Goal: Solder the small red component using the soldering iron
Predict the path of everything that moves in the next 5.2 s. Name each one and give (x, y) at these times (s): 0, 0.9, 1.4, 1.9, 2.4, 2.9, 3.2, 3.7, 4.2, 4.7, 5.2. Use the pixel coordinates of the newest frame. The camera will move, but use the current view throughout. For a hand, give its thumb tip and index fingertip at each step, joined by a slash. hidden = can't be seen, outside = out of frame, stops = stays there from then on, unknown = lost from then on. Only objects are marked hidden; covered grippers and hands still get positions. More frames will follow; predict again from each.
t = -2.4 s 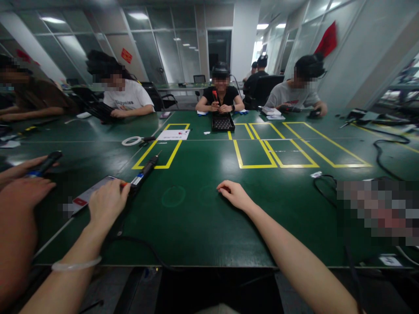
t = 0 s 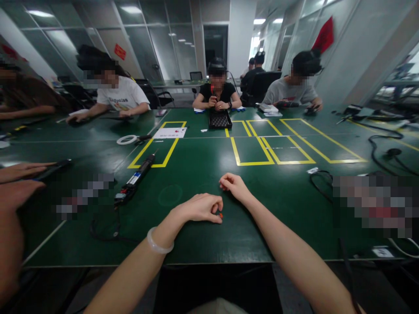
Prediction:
black and blue corded soldering iron: (135, 179) (135, 179) (135, 179) (135, 179) (135, 179) (135, 179) (137, 177) (179, 172) (216, 170) stops
left hand: (221, 223)/(220, 214) (214, 187)/(214, 181) (214, 187)/(215, 184) (213, 186)/(213, 183) (210, 190)/(211, 180) unknown
right hand: (219, 181)/(220, 184) (214, 189)/(215, 185) (215, 185)/(217, 185) (215, 187)/(216, 182) (216, 186)/(219, 181) (216, 187)/(218, 183) (215, 188)/(217, 183) (216, 186)/(218, 183) (220, 185)/(219, 182) stops

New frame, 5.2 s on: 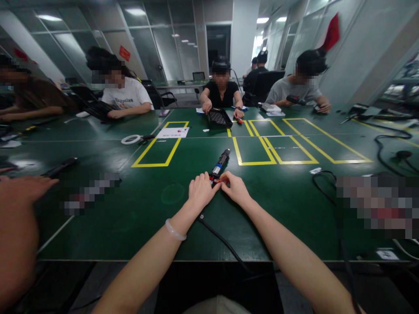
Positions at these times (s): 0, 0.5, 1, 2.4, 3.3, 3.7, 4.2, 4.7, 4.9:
black and blue corded soldering iron: (218, 169) (213, 168) (164, 174) (144, 176) stops
left hand: (219, 184)/(208, 174) (208, 182)/(200, 175) (160, 188)/(150, 183) (221, 176)/(222, 168) (222, 181)/(222, 179) (220, 182)/(221, 178) (219, 181)/(219, 178) stops
right hand: (223, 184)/(220, 181) (224, 183)/(220, 180) (223, 185)/(220, 184) (223, 180)/(220, 180) (223, 176)/(222, 182) (222, 177)/(223, 180) (220, 182)/(221, 177) (222, 178)/(221, 181) (220, 183)/(220, 176)

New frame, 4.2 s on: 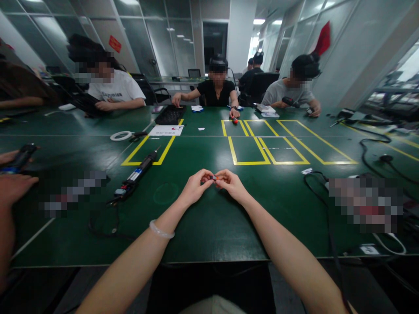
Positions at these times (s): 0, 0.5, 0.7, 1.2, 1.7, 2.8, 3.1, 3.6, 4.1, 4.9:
black and blue corded soldering iron: (136, 174) (136, 174) (136, 174) (136, 174) (136, 174) (141, 174) (167, 171) (211, 170) stops
left hand: (214, 181)/(214, 178) (214, 182)/(215, 179) (213, 181)/(214, 178) (213, 183)/(214, 177) (213, 182)/(214, 179) (140, 192)/(133, 189) (167, 190)/(158, 186) (212, 190)/(200, 185) (212, 190)/(204, 179) (211, 185)/(202, 172)
right hand: (215, 182)/(216, 177) (217, 178)/(216, 181) (215, 183)/(215, 176) (216, 180)/(216, 178) (214, 184)/(215, 178) (213, 184)/(213, 182) (213, 186)/(213, 183) (214, 187)/(214, 184) (213, 187)/(212, 187) (218, 179)/(217, 180)

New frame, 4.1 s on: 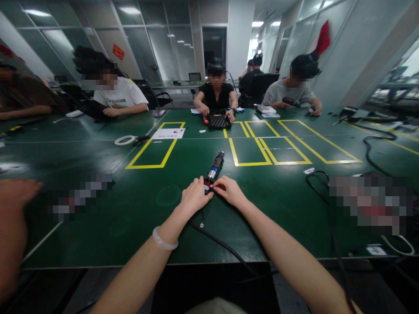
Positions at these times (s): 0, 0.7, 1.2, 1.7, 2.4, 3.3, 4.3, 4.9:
black and blue corded soldering iron: (213, 173) (212, 172) (186, 176) (141, 178) (138, 178) stops
left hand: (214, 192)/(206, 181) (213, 187)/(203, 174) (183, 192)/(175, 180) (139, 193)/(129, 185) (141, 187)/(137, 186) (214, 181)/(215, 179) stops
right hand: (214, 188)/(213, 189) (219, 181)/(218, 181) (219, 183)/(217, 183) (218, 184)/(217, 184) (218, 184)/(216, 184) (217, 184)/(217, 179) (217, 181)/(219, 181) (215, 185)/(216, 180)

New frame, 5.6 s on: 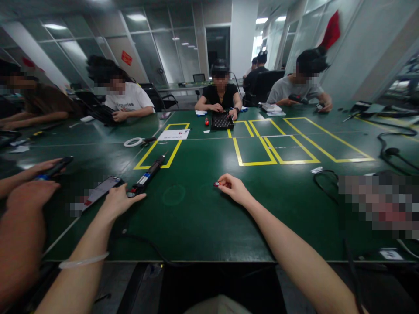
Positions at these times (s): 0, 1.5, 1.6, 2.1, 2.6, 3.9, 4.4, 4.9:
black and blue corded soldering iron: (144, 179) (212, 171) (212, 171) (213, 170) (213, 169) (141, 179) stops
left hand: (145, 193)/(133, 188) (218, 189)/(208, 184) (218, 190)/(208, 184) (220, 186)/(207, 172) (216, 184)/(207, 177) (136, 192)/(133, 192) (210, 181)/(211, 175) (220, 185)/(218, 183)

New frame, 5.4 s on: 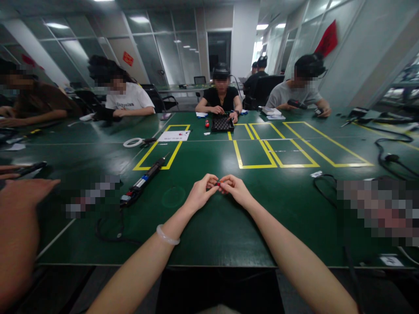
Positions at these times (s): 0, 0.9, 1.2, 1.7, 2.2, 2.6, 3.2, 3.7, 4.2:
black and blue corded soldering iron: (141, 182) (141, 182) (141, 182) (141, 182) (163, 180) (183, 178) (215, 176) stops
left hand: (219, 187)/(219, 181) (216, 185)/(217, 183) (216, 188)/(217, 186) (140, 193)/(131, 185) unknown
right hand: (220, 184)/(221, 183) (219, 188)/(220, 183) (218, 189)/(220, 186) (219, 190)/(221, 187) (218, 191)/(220, 188) (217, 193)/(219, 190) (218, 193)/(219, 190) (217, 191)/(218, 192) (219, 188)/(217, 188)

